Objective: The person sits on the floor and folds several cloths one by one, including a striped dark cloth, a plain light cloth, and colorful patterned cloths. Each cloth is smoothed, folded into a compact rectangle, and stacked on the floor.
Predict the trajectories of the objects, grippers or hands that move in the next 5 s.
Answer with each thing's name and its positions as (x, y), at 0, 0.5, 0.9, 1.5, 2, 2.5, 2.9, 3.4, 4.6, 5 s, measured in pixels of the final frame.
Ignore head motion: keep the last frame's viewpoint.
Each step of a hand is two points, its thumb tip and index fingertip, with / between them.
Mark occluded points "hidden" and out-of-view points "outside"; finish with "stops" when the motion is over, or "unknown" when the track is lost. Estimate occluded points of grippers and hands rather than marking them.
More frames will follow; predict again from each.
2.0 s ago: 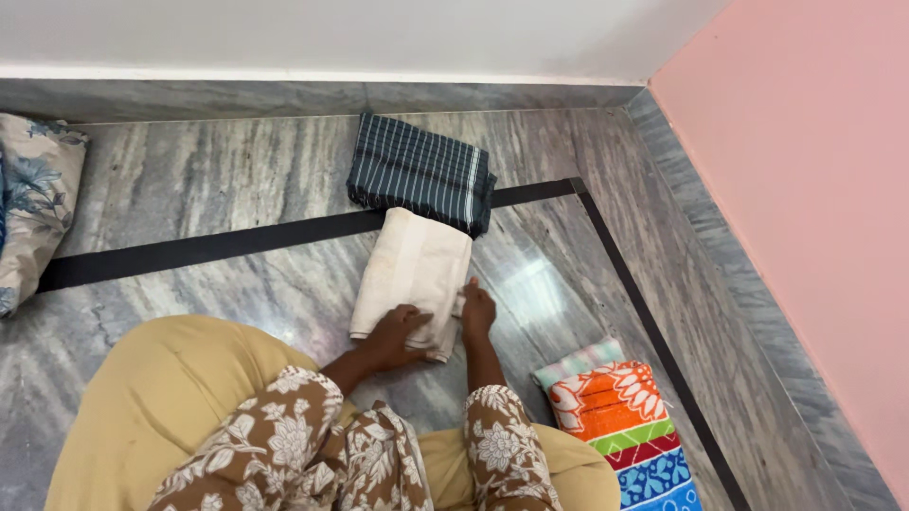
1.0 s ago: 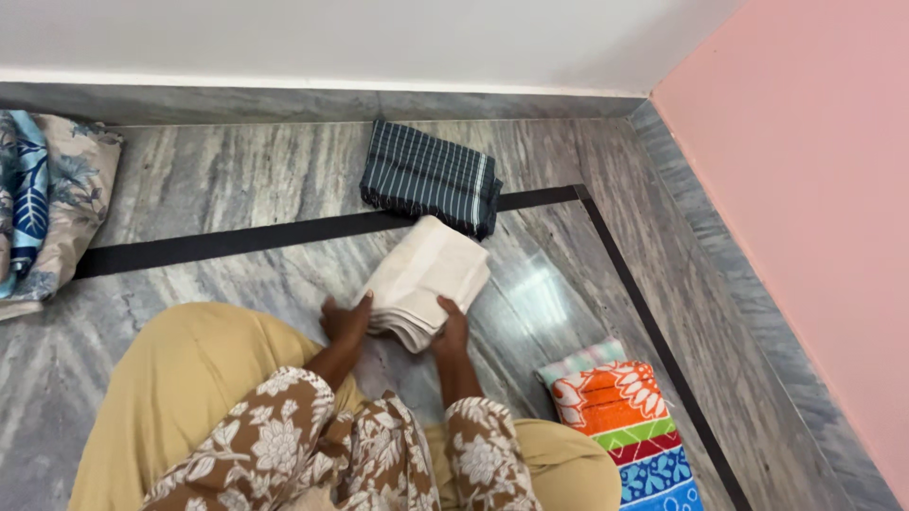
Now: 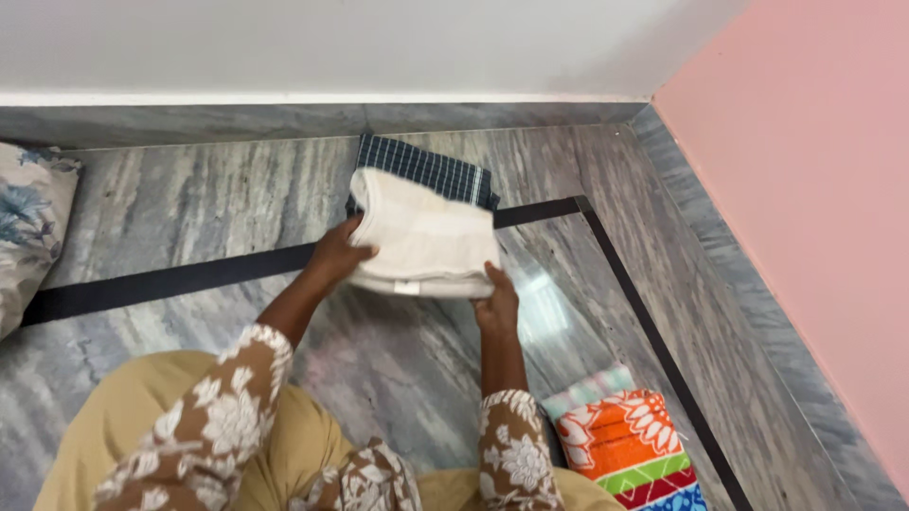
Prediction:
cream towel: (423, 237) (426, 192) (423, 200) stops
orange and blue floral towel: (628, 457) (628, 457) (628, 457) (628, 457) (668, 493) (669, 464) (545, 368) (428, 341) (398, 329) (414, 324)
left hand: (377, 249)/(367, 216) (375, 250)/(395, 220) (369, 302)/(377, 270) (370, 396)/(376, 350) (366, 396)/(368, 365) (373, 392)/(375, 364) (387, 344)/(383, 325) (306, 296)/(290, 299) (300, 274)/(295, 258) (387, 378)/(395, 344)
right hand: (491, 264)/(489, 260) (416, 267)/(440, 237) (413, 317)/(435, 278) (523, 397)/(543, 374) (578, 406)/(596, 406) (731, 429)/(746, 442) (696, 410)/(738, 409) (587, 330)/(598, 327) (502, 374)/(510, 353) (567, 379)/(574, 372)

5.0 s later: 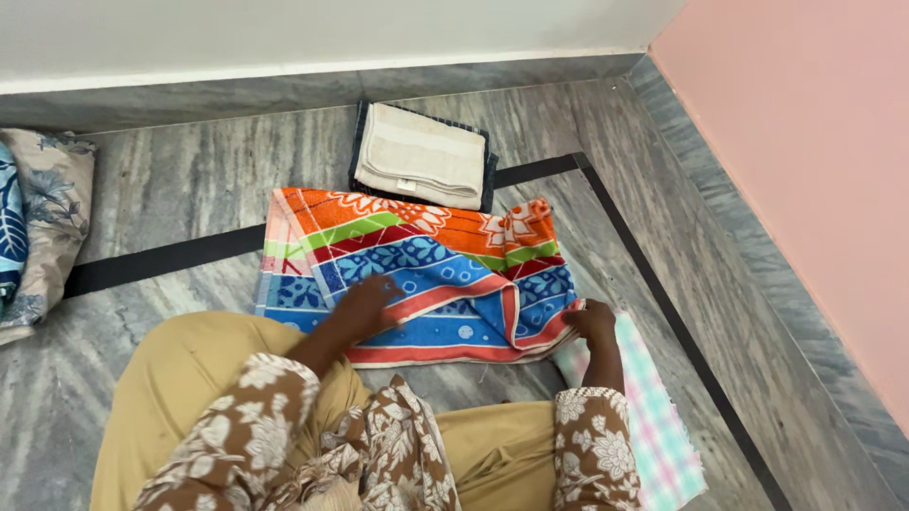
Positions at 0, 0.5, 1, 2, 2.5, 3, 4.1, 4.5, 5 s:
left hand: (395, 318)/(400, 286) (331, 295)/(329, 295) (333, 356)/(342, 307) (336, 337)/(347, 307) (341, 323)/(355, 293) (341, 302)/(351, 286) (289, 318)/(292, 315) (304, 332)/(307, 322) (381, 364)/(398, 317)
right hand: (566, 314)/(573, 307) (576, 304)/(598, 303) (433, 352)/(435, 304) (392, 361)/(398, 333) (391, 347)/(397, 308) (384, 339)/(393, 300) (568, 340)/(573, 335) (581, 332)/(583, 330) (615, 289)/(619, 287)

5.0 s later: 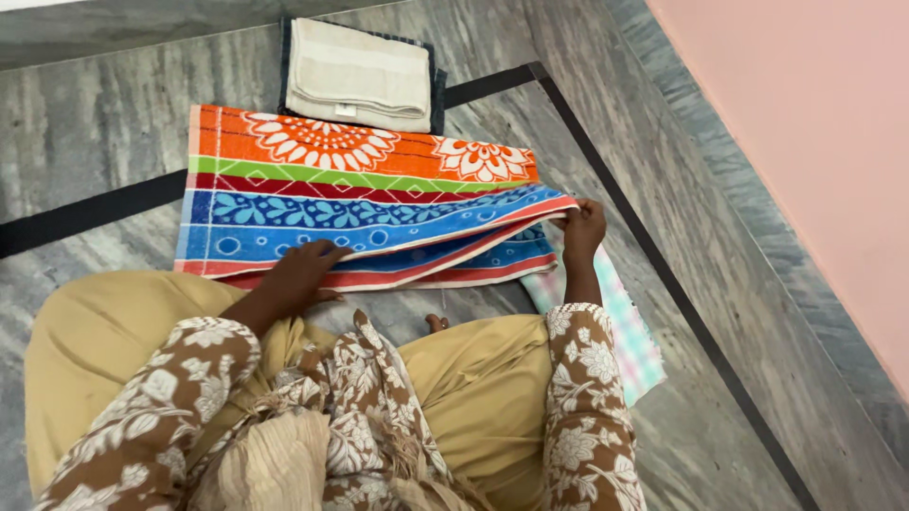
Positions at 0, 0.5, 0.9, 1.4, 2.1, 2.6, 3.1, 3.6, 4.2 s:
left hand: (338, 299)/(349, 251) (339, 286)/(346, 277) (273, 243)/(275, 242) (217, 246)/(228, 237) (175, 205)/(185, 200) (206, 246)/(207, 245) (217, 262)/(197, 251) (225, 248)/(189, 243) (238, 227)/(233, 223)
right hand: (571, 204)/(574, 202) (573, 206)/(581, 202) (589, 213)/(588, 203) (571, 233)/(562, 226) (580, 215)/(582, 211) (552, 254)/(551, 248) (551, 261)/(546, 258) (561, 237)/(559, 237) (564, 229)/(563, 228)

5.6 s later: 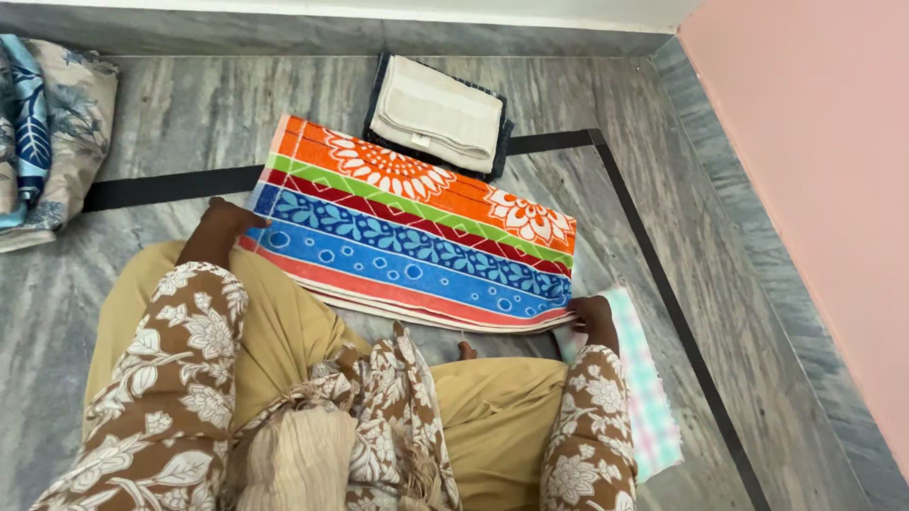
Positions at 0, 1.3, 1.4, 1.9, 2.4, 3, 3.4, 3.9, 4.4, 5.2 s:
orange and blue floral towel: (415, 230) (381, 217) (380, 216) (381, 218) (414, 233) (423, 232) (427, 233) (384, 225) (405, 216) (457, 77)
left hand: (268, 222)/(257, 198) (292, 228)/(287, 193) (293, 228)/(288, 193) (295, 226)/(290, 190) (358, 211)/(359, 180) (441, 311)/(460, 281) (408, 308)/(415, 302) (325, 222)/(290, 199) (343, 199)/(345, 201) (407, 145)/(420, 100)
right hand: (566, 297)/(568, 302) (396, 272)/(399, 242) (397, 271)/(400, 240) (387, 283)/(387, 251) (401, 276)/(435, 240) (498, 231)/(487, 244) (453, 265)/(507, 260) (449, 246)/(489, 256) (474, 239)/(468, 239) (457, 156)/(485, 123)

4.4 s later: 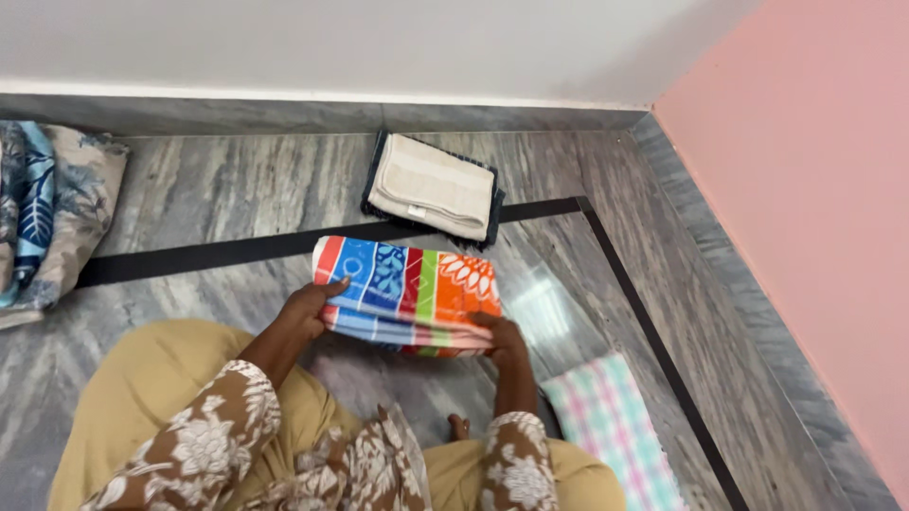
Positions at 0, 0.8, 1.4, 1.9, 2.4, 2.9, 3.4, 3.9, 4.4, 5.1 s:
orange and blue floral towel: (408, 294) (459, 156) (451, 183) stops
pastel plaid cloth: (616, 430) (616, 430) (616, 430) (632, 452) (649, 445) (669, 296) (393, 306) (395, 304) (415, 316) (412, 305)
coral and teal striped cloth: hidden hidden hidden hidden (619, 449) (619, 449) (619, 449) (606, 407) (653, 507) (653, 507)
left hand: (348, 278)/(349, 279) (410, 223)/(423, 183) (376, 322)/(385, 305) (368, 354)/(373, 340) (366, 355)/(369, 342) (378, 345)/(379, 335) (283, 294)/(295, 310) (320, 330)/(320, 288) (338, 332)/(339, 286) (392, 334)/(393, 321)
right hand: (476, 314)/(469, 313) (458, 233)/(484, 202) (494, 354)/(507, 314) (551, 422)/(571, 383) (623, 377)/(638, 372) (727, 362)/(746, 352) (532, 358)/(537, 355) (553, 392)/(567, 379) (548, 369)/(569, 357) (397, 356)/(418, 319)

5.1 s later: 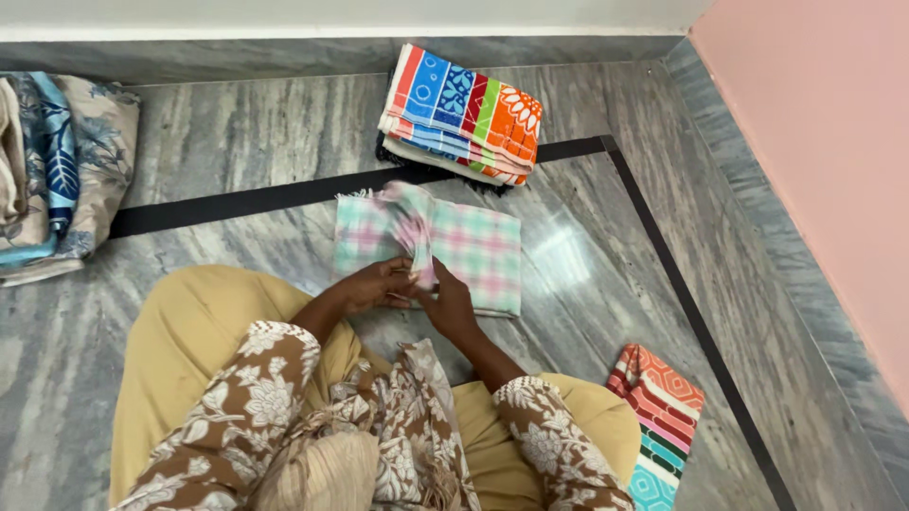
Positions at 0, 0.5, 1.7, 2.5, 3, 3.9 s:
pastel plaid cloth: (430, 250) (490, 257) (468, 251) (467, 251) (464, 250) (400, 268)
left hand: (412, 270)/(413, 260) (363, 279)/(381, 255) (328, 216)/(306, 205) (322, 203)/(307, 183) (401, 293)/(406, 278) (223, 183)/(223, 188)
right hand: (418, 291)/(436, 257) (641, 286)/(655, 284) (481, 320)/(487, 291) (481, 319)/(487, 292) (453, 308)/(461, 248) (541, 328)/(547, 316)

